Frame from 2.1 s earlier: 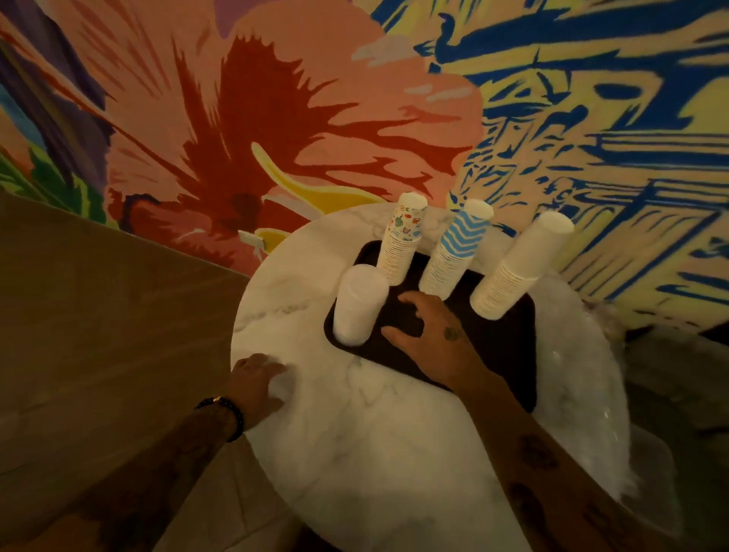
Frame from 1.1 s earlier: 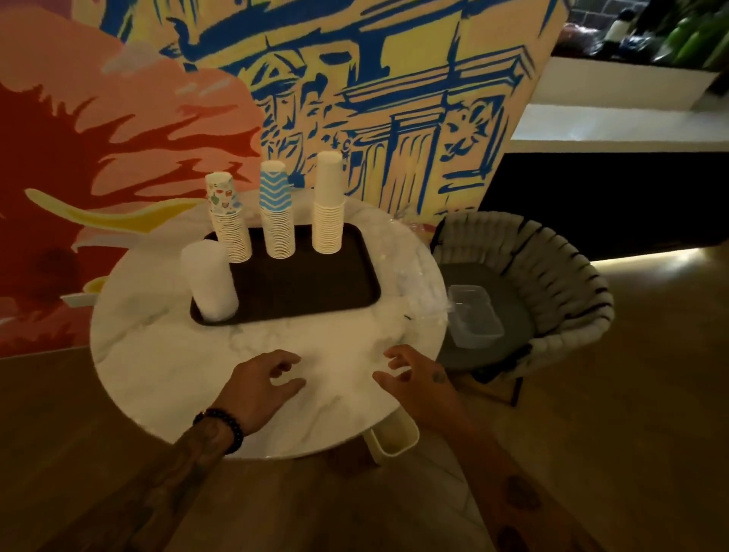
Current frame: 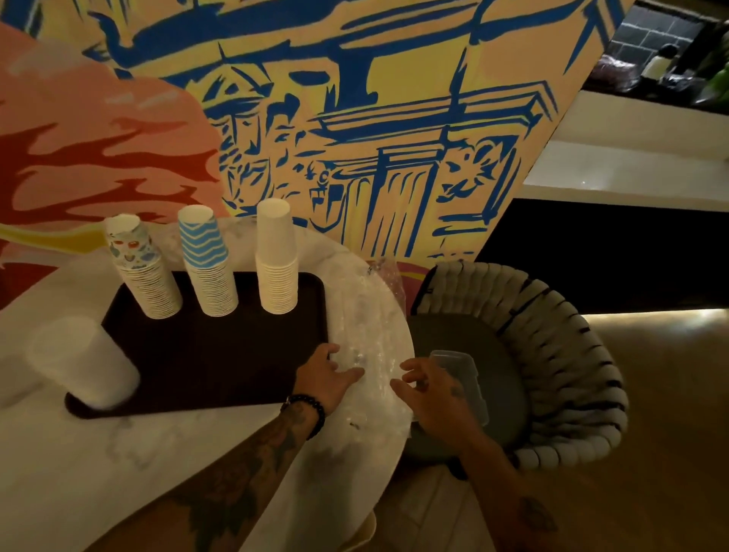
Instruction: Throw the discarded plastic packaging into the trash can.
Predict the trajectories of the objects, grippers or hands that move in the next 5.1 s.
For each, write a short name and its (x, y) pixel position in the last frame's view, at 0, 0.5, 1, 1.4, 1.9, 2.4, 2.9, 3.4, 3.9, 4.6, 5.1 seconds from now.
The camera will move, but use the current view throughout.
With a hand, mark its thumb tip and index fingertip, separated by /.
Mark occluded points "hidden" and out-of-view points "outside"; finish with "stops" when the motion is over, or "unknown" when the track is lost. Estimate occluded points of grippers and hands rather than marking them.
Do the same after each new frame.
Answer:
clear plastic cup sleeve: (367, 359) (362, 358) (326, 357) (295, 354) (222, 341) (224, 390) (193, 354) (201, 325) (206, 339) (213, 340) (229, 319)
left hand: (365, 368)/(338, 348) (344, 359)/(338, 343) (316, 330)/(324, 310) (267, 388)/(264, 365) (187, 340)/(190, 339) (174, 372)/(179, 351) (130, 308)/(145, 297) (113, 228)/(104, 219) (156, 249)/(148, 217) (145, 236)/(158, 221) (189, 321)/(193, 291)
right hand: (391, 379)/(400, 366) (394, 352)/(398, 343) (363, 294)/(354, 306) (316, 316)/(316, 304) (251, 347)/(254, 342) (250, 344)/(249, 343) (220, 382)/(213, 378) (241, 378)/(231, 380) (221, 305)/(221, 293) (246, 301)/(227, 309) (244, 295)/(246, 291)

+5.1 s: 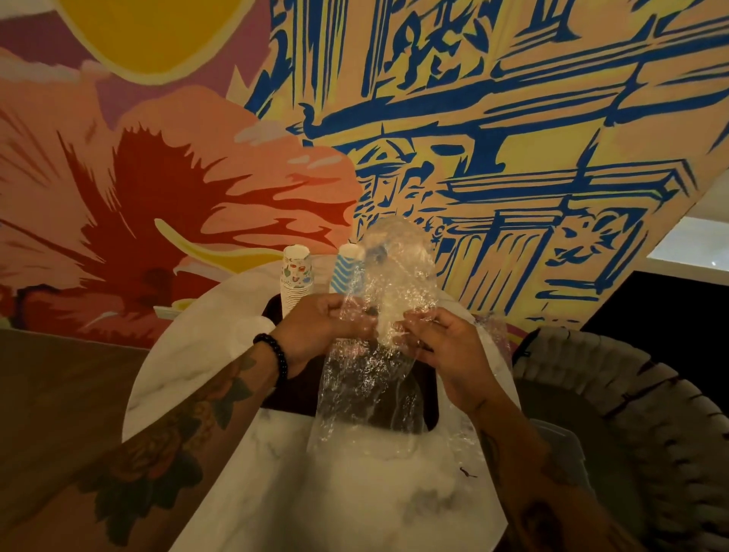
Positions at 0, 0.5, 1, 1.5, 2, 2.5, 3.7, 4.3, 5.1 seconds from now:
clear plastic cup sleeve: (376, 341) (355, 324) (357, 312) (350, 317) (368, 331) (379, 339) (378, 349) (369, 355) (379, 377)
left hand: (370, 334)/(369, 311) (339, 309)/(341, 296) (346, 308)/(349, 293) (337, 296)/(331, 278) (354, 297)/(356, 284) (346, 310)/(359, 301) (350, 298)/(361, 308) (368, 350)/(370, 322) (341, 341)/(359, 348)
right hand: (408, 321)/(405, 319) (399, 339)/(393, 325) (394, 353)/(388, 339) (402, 369)/(396, 356) (390, 321)/(382, 314) (408, 310)/(390, 298) (393, 351)/(393, 329) (387, 362)/(376, 345) (402, 378)/(389, 374)

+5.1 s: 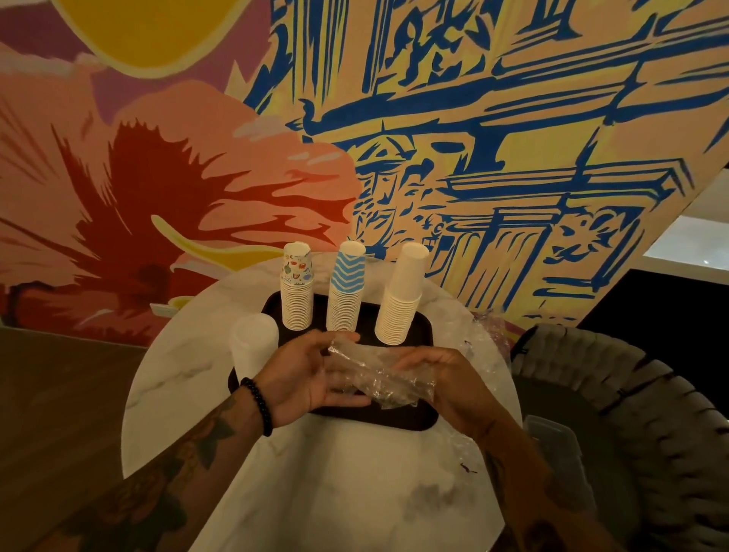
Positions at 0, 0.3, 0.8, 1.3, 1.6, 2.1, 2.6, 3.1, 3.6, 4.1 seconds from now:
clear plastic cup sleeve: (382, 373) (376, 384) (381, 371) (378, 373) (384, 371) (401, 407) (558, 538) outside outside outside
left hand: (344, 338)/(362, 345) (365, 386)/(358, 327) (369, 343)/(364, 320) (348, 337)/(355, 324) (375, 354)/(365, 336) (393, 416)/(395, 388) outside/(520, 505) outside outside outside
right hand: (405, 374)/(392, 370) (401, 376)/(385, 374) (391, 400)/(395, 376) (382, 405)/(384, 369) (386, 397)/(394, 363) (414, 414)/(417, 399) (567, 538)/(552, 533) outside outside outside

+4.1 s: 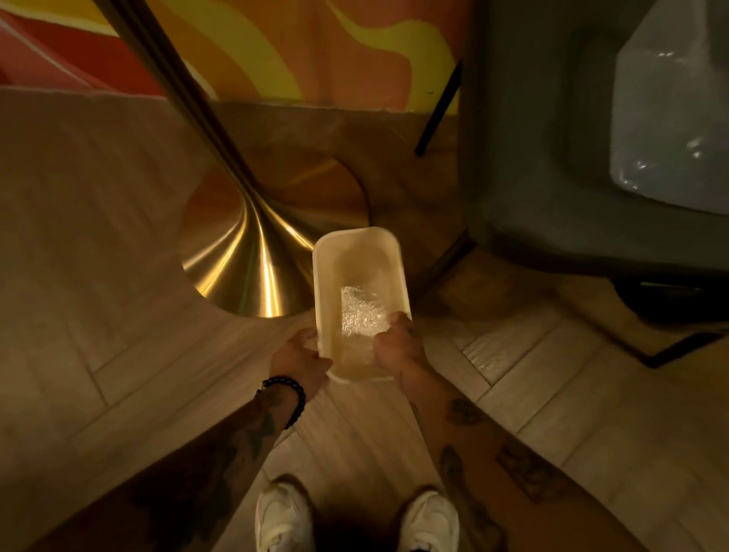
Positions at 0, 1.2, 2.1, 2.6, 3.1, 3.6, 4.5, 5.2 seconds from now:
clear plastic cup sleeve: (363, 322) (369, 348) hidden hidden hidden hidden hidden hidden
left hand: (330, 366)/(321, 334) (363, 397)/(370, 355) unknown
right hand: (386, 337)/(393, 318) (467, 378)/(455, 341) unknown

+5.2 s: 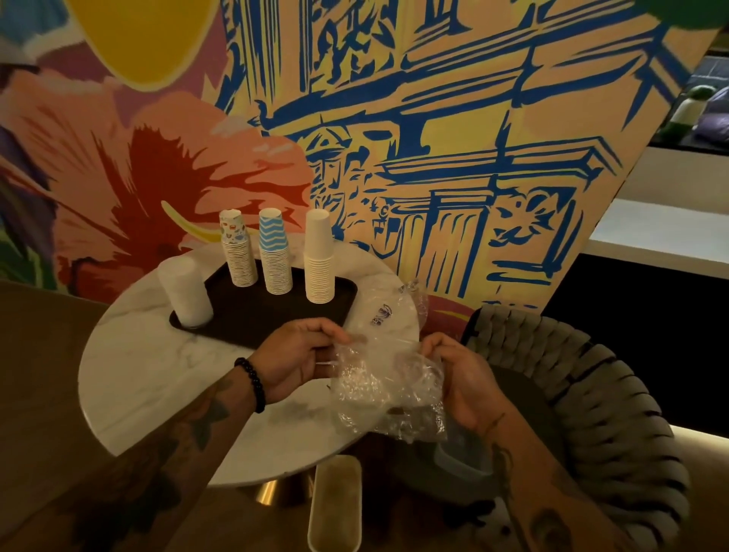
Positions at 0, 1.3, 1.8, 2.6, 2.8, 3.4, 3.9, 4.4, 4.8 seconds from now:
clear plastic cup sleeve: (387, 385) (396, 340) (372, 330) (369, 324) (371, 327) (373, 342) (381, 330) (392, 319) (392, 341)
left hand: (334, 341)/(348, 344) (360, 353)/(350, 354) (358, 332)/(327, 291) (351, 328)/(316, 283) (363, 338)/(316, 280) (363, 317)/(362, 313) (371, 333)/(369, 318) (361, 332)/(367, 317) (342, 330)/(359, 326)
right hand: (426, 359)/(422, 356) (417, 348)/(438, 304) (418, 334)/(416, 344) (409, 326)/(406, 331) (395, 338)/(415, 316) (401, 344)/(415, 296) (391, 350)/(396, 316) (417, 333)/(414, 313) (431, 340)/(418, 326)

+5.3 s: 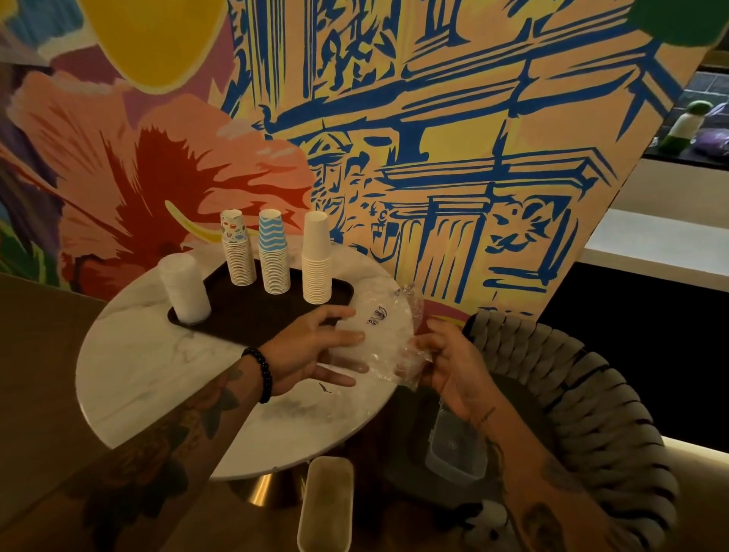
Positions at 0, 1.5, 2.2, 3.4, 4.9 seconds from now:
clear plastic cup sleeve: (385, 347) (362, 500) (329, 507) (318, 517) hidden
left hand: (361, 339)/(358, 317) (359, 526)/(355, 508) (297, 531)/(302, 516) (302, 538)/(308, 519) (351, 339)/(347, 332)
right hand: (420, 327)/(406, 340) (368, 530)/(372, 506) (333, 529)/(337, 505) (334, 533)/(340, 520) (399, 360)/(402, 351)

